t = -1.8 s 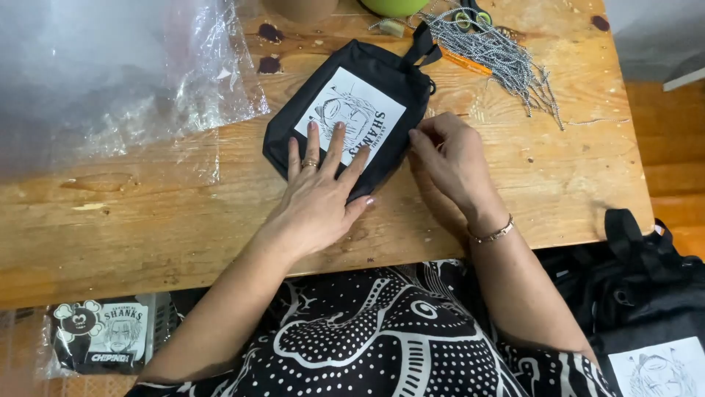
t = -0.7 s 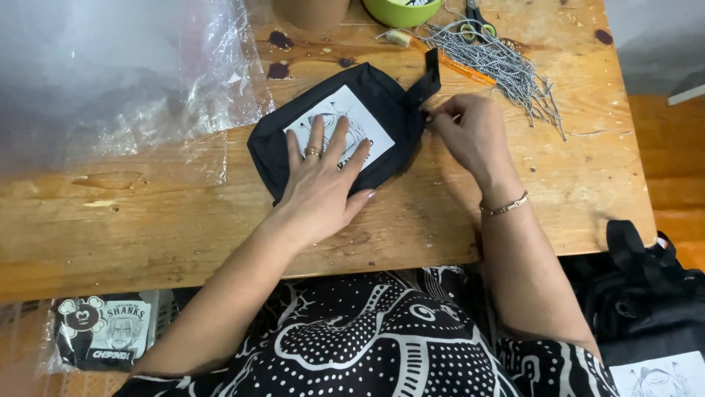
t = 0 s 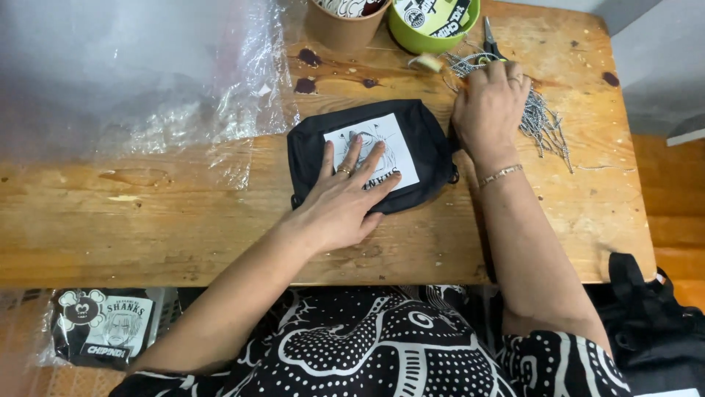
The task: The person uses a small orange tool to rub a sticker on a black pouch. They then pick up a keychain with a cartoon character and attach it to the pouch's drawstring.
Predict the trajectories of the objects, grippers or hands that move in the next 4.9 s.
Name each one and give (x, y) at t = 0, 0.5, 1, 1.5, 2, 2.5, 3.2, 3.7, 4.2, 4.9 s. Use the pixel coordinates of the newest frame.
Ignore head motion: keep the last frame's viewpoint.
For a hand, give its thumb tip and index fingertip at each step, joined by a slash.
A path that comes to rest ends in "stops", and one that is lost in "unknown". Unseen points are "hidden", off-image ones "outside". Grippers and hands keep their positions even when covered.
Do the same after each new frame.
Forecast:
black pouch with white Shanks print: (369, 157) (376, 157) (379, 138) (377, 137) (378, 139) (378, 140) (379, 140) (369, 146) (360, 162) (355, 155)
orange toothbrush: (452, 75) (414, 140) (445, 123) (419, 110) (424, 116) (383, 101) (381, 115) (417, 126) (407, 130) (400, 159)
left hand: (383, 214)/(400, 176) (397, 202)/(354, 141) (392, 187)/(355, 121) (393, 187)/(355, 131) (390, 188)/(357, 133) (389, 190)/(359, 136) (390, 187)/(358, 131) (382, 172)/(341, 141) (393, 184)/(354, 145) (388, 177)/(346, 126)
right hand: (464, 85)/(471, 89) (423, 154)/(424, 141) (451, 136)/(452, 124) (432, 126)/(435, 116) (441, 127)/(438, 121) (394, 115)/(400, 113) (395, 135)/(398, 122) (424, 140)/(425, 133) (417, 155)/(412, 135) (410, 180)/(403, 163)

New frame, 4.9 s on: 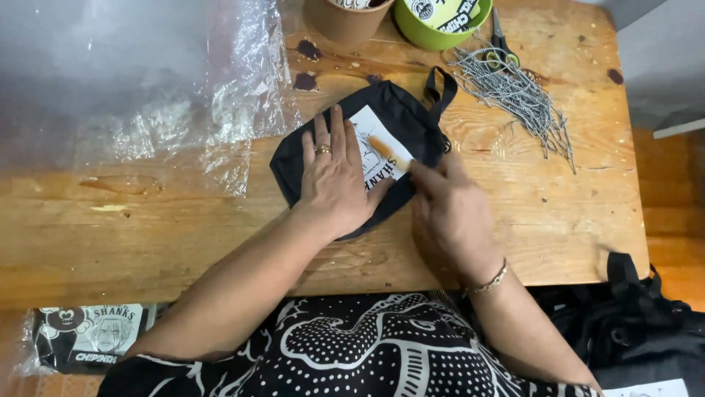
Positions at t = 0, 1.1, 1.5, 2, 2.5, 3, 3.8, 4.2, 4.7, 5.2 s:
black pouch with white Shanks print: (357, 158) (356, 165) (361, 163) (369, 169) (370, 167) (369, 168) (364, 161) (368, 165) (371, 166) (375, 162)
orange toothbrush: (409, 167) (412, 176) (440, 159) (438, 186) (378, 236) (437, 162) (406, 109) (404, 123) (424, 189) (397, 223)
left hand: (392, 181)/(348, 126) (401, 238)/(369, 139) (398, 199)/(397, 169) (397, 194)/(375, 135) (392, 157)/(377, 133) (375, 151)/(370, 116) (366, 152)/(330, 93) (364, 149)/(333, 91) (376, 147)/(371, 104) (405, 163)/(387, 127)
right hand: (414, 184)/(407, 166) (419, 192)/(415, 172) (442, 174)/(446, 159) (443, 204)/(441, 195) (395, 259)/(384, 247) (448, 177)/(440, 167) (412, 132)/(409, 126) (411, 138)/(408, 130) (429, 201)/(426, 196) (405, 230)/(399, 228)

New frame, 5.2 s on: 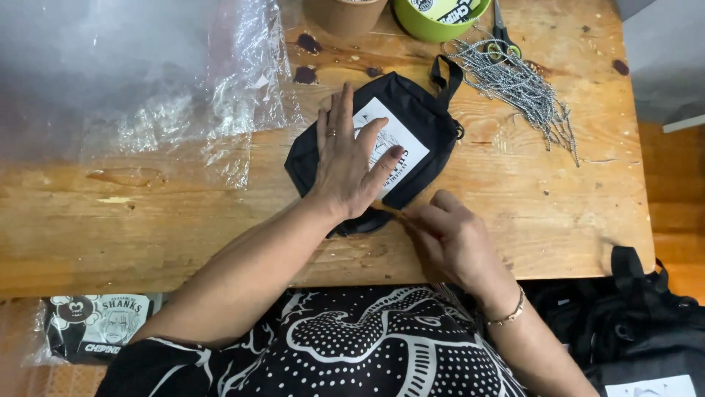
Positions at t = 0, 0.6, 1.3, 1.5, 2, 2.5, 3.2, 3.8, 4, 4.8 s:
black pouch with white Shanks print: (373, 152) (398, 143) (396, 138) (390, 135) (387, 134) (386, 139) (385, 135) (381, 143) (386, 136) (386, 140)
orange toothbrush: (397, 214) (490, 154) (448, 166) (403, 197) (434, 163) (505, 143) (384, 159) (429, 100) (368, 144) (388, 207)
left hand: (403, 152)/(386, 118) (396, 223)/(386, 205) (364, 133)/(349, 105) (378, 165)/(370, 131) (372, 174)/(369, 131) (370, 181)/(364, 133) (369, 194)/(346, 89) (369, 199)/(356, 95) (372, 198)/(352, 93) (373, 172)/(354, 100)
right hand: (404, 221)/(399, 219) (498, 169)/(497, 158) (458, 183)/(457, 167) (415, 206)/(412, 199) (444, 171)/(439, 166) (514, 162)/(514, 148) (395, 175)/(375, 161) (440, 116)/(433, 103) (388, 162)/(372, 146) (399, 225)/(392, 219)

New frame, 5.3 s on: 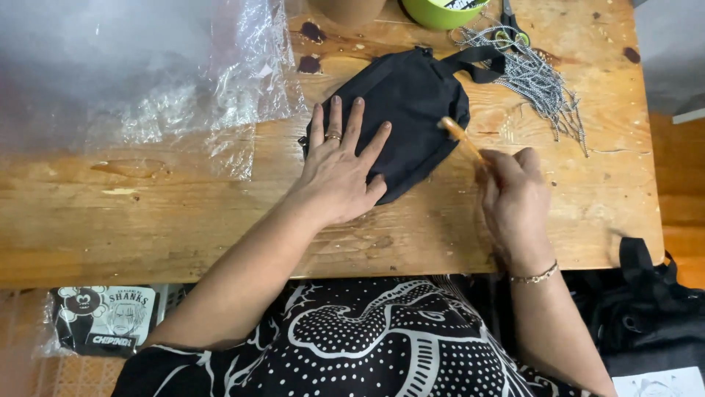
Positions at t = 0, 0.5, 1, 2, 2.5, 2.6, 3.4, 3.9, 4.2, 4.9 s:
black pouch with white Shanks print: (391, 125) (392, 121) (393, 124) (388, 124) (394, 127) (392, 129) (399, 143) (383, 96) (379, 117) (376, 124)
orange toothbrush: (475, 153) (500, 141) (390, 182) (436, 86) (402, 137) (450, 109) (484, 146) (571, 131) (434, 161) (465, 135)
left hand: (382, 179)/(387, 125) (385, 152)/(371, 96) (379, 144)/(356, 86) (386, 180)/(362, 93) (383, 189)/(365, 94) (383, 188)/(364, 96) (361, 146)/(335, 94) (385, 162)/(402, 142) (394, 178)/(351, 112) (384, 194)/(350, 119)
right hand: (484, 166)/(482, 155) (508, 160)/(507, 144) (402, 194)/(396, 183) (445, 104)/(439, 90) (414, 148)/(408, 139) (462, 127)/(456, 118) (491, 163)/(490, 157) (574, 162)/(574, 150) (452, 181)/(449, 162) (473, 151)/(470, 139)

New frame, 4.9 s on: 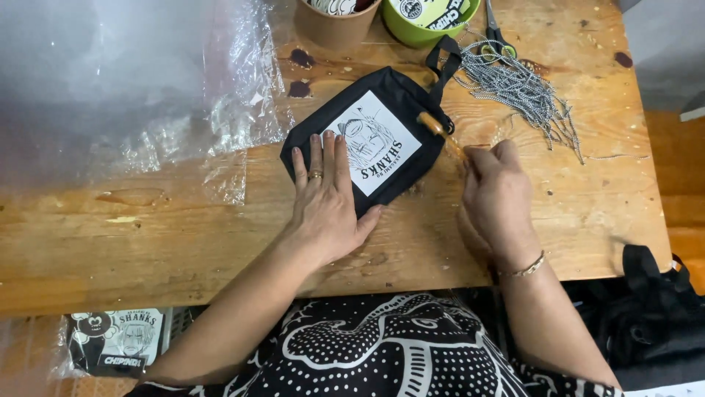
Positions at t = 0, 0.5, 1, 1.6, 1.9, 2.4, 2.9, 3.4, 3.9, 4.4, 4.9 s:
black pouch with white Shanks print: (366, 143) (364, 144) (365, 145) (373, 147) (379, 162) (401, 182) (407, 176) (401, 175) (408, 164) (423, 165) (406, 177)
orange toothbrush: (456, 149) (414, 111) (408, 99) (370, 146) (468, 116) (444, 128) (471, 118) (410, 147) (456, 127) (433, 143) (456, 137)
left hand: (378, 211)/(340, 139) (378, 213)/(335, 131) (378, 214)/(332, 128) (387, 213)/(359, 146) (404, 214)/(362, 176) (388, 185)/(384, 150) (403, 199)/(374, 161) (405, 198)/(373, 157) (405, 189)/(389, 175) (402, 186)/(381, 167) (404, 189)/(367, 157)
right hand: (464, 164)/(462, 153) (431, 125)/(423, 120) (418, 123)/(413, 118) (388, 165)/(377, 152) (477, 135)/(479, 126) (457, 149)/(454, 133) (485, 137)/(480, 124) (428, 164)/(418, 150) (468, 151)/(463, 136) (449, 161)/(443, 149) (468, 160)/(462, 144)

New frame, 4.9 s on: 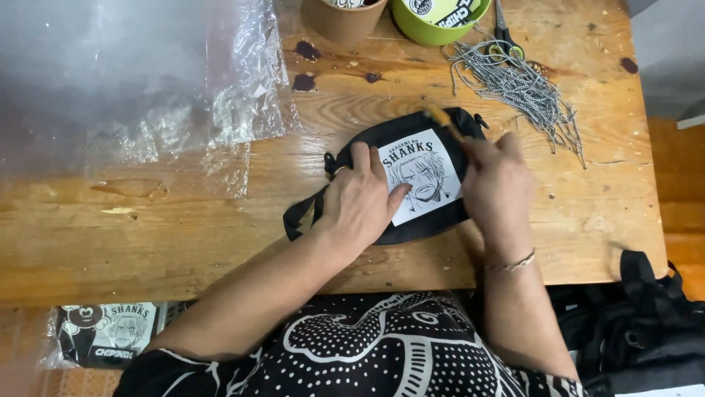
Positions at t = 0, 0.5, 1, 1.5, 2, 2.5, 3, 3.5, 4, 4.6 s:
black pouch with white Shanks print: (410, 176) (405, 173) (385, 163) (364, 168) (359, 167) stops
orange toothbrush: (460, 138) (477, 134) (448, 127) (431, 138) (456, 154) (473, 172) (463, 152) (452, 126) (448, 118) (457, 155)
left hand: (407, 189)/(370, 155) (400, 180)/(380, 149) (415, 191)/(405, 144) (421, 185)/(391, 128) (410, 189)/(383, 127) stops
right hand: (471, 161)/(466, 145) (487, 156)/(483, 135) (461, 154)/(449, 135) (453, 154)/(443, 138) (472, 160)/(465, 153) (494, 179)/(485, 170) (484, 156)/(470, 148) (475, 129)/(459, 119) (463, 124)/(455, 112) (472, 156)/(460, 148)

